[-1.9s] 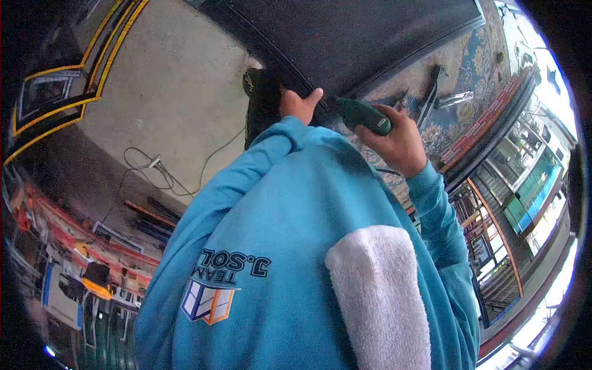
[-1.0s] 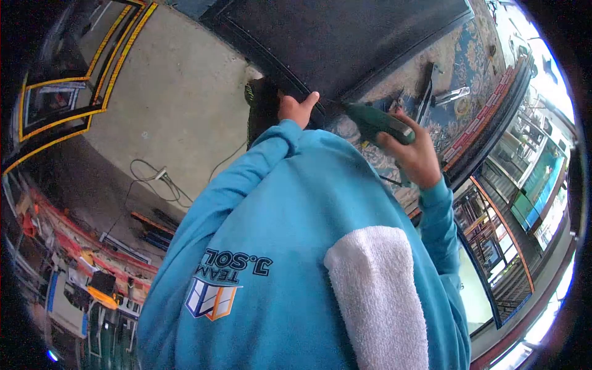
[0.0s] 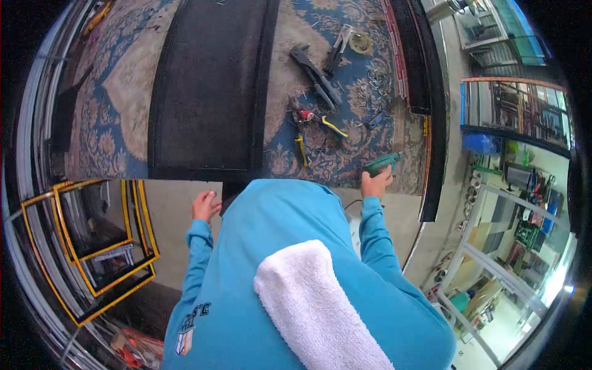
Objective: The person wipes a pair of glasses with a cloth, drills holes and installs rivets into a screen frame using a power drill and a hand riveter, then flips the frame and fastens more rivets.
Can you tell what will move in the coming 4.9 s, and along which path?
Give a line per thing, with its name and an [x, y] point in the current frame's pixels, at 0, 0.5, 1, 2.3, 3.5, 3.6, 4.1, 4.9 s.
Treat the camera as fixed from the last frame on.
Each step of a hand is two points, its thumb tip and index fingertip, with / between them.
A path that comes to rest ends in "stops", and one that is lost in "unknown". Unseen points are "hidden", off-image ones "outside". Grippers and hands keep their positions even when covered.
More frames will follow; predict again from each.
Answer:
green power drill: [381, 164] [379, 173] [376, 181] stops
black hand riveter: [315, 75] [315, 75] [315, 75] [329, 72] [249, 146] [249, 146] [252, 145] [248, 147]
small silver rivet: hidden hidden [265, 141] hidden [191, 130] [191, 131] [189, 131] hidden
left hand: [212, 191]/[212, 190] [217, 179]/[217, 179] [247, 152]/[250, 151] [187, 175]/[193, 174] [182, 136]/[183, 127] [181, 138]/[182, 129] [175, 138]/[184, 127] [196, 149]/[205, 147]
right hand: [368, 174]/[393, 166] [366, 112]/[369, 110] [272, 140]/[273, 137] [322, 74]/[334, 79] [266, 174]/[261, 169] [266, 174]/[259, 167] [279, 184]/[248, 157] [241, 163]/[242, 147]

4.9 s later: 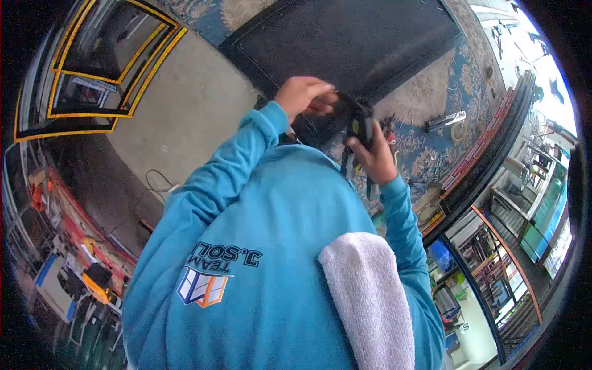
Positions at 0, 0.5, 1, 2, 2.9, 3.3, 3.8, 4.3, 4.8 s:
black hand riveter: [361, 129] [333, 136] [330, 136] [318, 126] [310, 124] [307, 120] [315, 133] [336, 150] [327, 147]
left hand: [328, 86]/[334, 92] [298, 130]/[292, 138] [297, 126]/[290, 134] [300, 120]/[294, 134] [297, 123]/[292, 136] [299, 120]/[293, 136] [324, 121]/[332, 136] [316, 112]/[329, 130] [318, 112]/[329, 128]
right hand: [352, 138]/[358, 125] [332, 143]/[341, 138] [330, 145]/[340, 138] [327, 141]/[336, 133] [324, 138]/[330, 131] [322, 136]/[330, 127] [324, 146]/[332, 127] [345, 182]/[349, 166] [362, 178]/[363, 181]

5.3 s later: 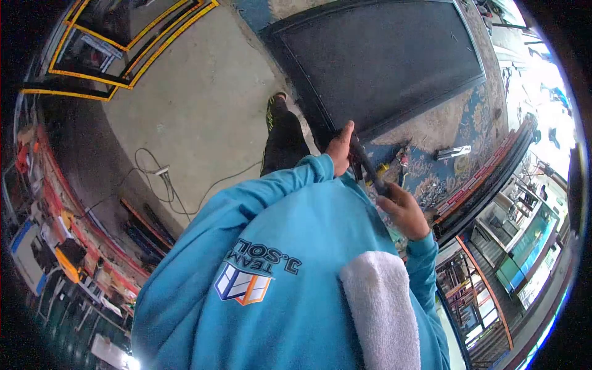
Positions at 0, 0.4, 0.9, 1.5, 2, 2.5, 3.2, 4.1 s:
black hand riveter: [364, 163] [361, 164] [362, 166] [360, 163] [359, 164] [371, 163] [388, 173] [432, 207]
left hand: [344, 121]/[352, 137] [349, 120]/[354, 140] [345, 122]/[351, 135] [345, 122]/[354, 140] [345, 121]/[354, 139] [345, 122]/[354, 139] [380, 147]/[383, 147] [328, 149]/[321, 135]
right hand: [378, 201]/[377, 186] [356, 195]/[358, 187] [367, 198]/[369, 191] [364, 196]/[375, 191] [357, 189]/[360, 179] [382, 195]/[383, 196] [384, 205]/[386, 192] [422, 219]/[426, 220]

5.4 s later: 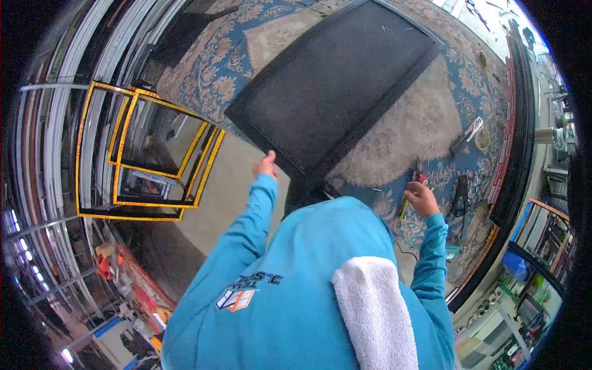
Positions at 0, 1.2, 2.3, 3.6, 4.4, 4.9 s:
black mesh screen frame: [333, 91] [305, 81] [309, 98] [297, 81] hidden hidden
left hand: [270, 150]/[271, 158] [198, 94]/[202, 105] [252, 125]/[257, 110] [220, 83]/[224, 70] unknown
right hand: [406, 194]/[409, 186] [329, 114]/[326, 121] [297, 146]/[303, 132] [290, 118]/[305, 94] unknown

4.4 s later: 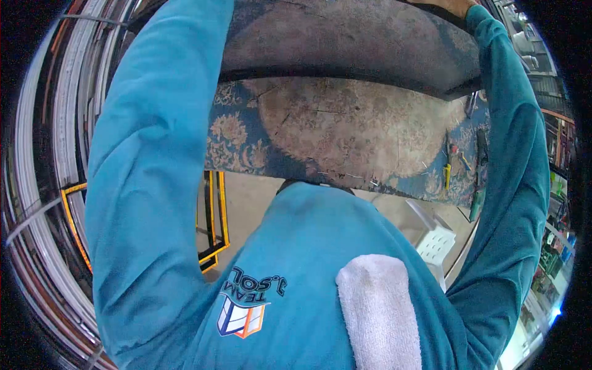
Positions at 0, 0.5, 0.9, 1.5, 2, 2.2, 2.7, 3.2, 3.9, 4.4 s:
black mesh screen frame: hidden hidden hidden [347, 15] [377, 23] [379, 20] [377, 18] [377, 21] [374, 19] [332, 15]

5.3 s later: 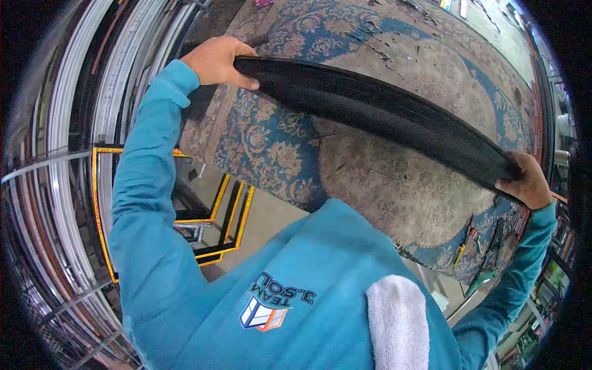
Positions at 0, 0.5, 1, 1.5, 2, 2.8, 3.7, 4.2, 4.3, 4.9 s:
black mesh screen frame: [370, 109] [379, 111] [378, 149] [382, 153] [380, 154] [374, 165] [364, 159] [372, 164] [374, 164] [380, 168]
left hand: [249, 82]/[249, 66] [237, 93]/[244, 67] [256, 158]/[264, 146] [263, 153]/[250, 140] [268, 152]/[248, 138] [309, 207]/[312, 186] [316, 204]/[323, 192] [337, 213]/[349, 201] [343, 215]/[356, 204] [348, 214]/[363, 206]
right hand: [502, 188]/[506, 158] [506, 201]/[504, 177] [413, 227]/[419, 206] [417, 233]/[433, 227] [430, 238]/[441, 231] [385, 232]/[393, 215] [388, 226]/[386, 210] [384, 228]/[386, 213] [386, 227]/[387, 213] [387, 224]/[388, 213]

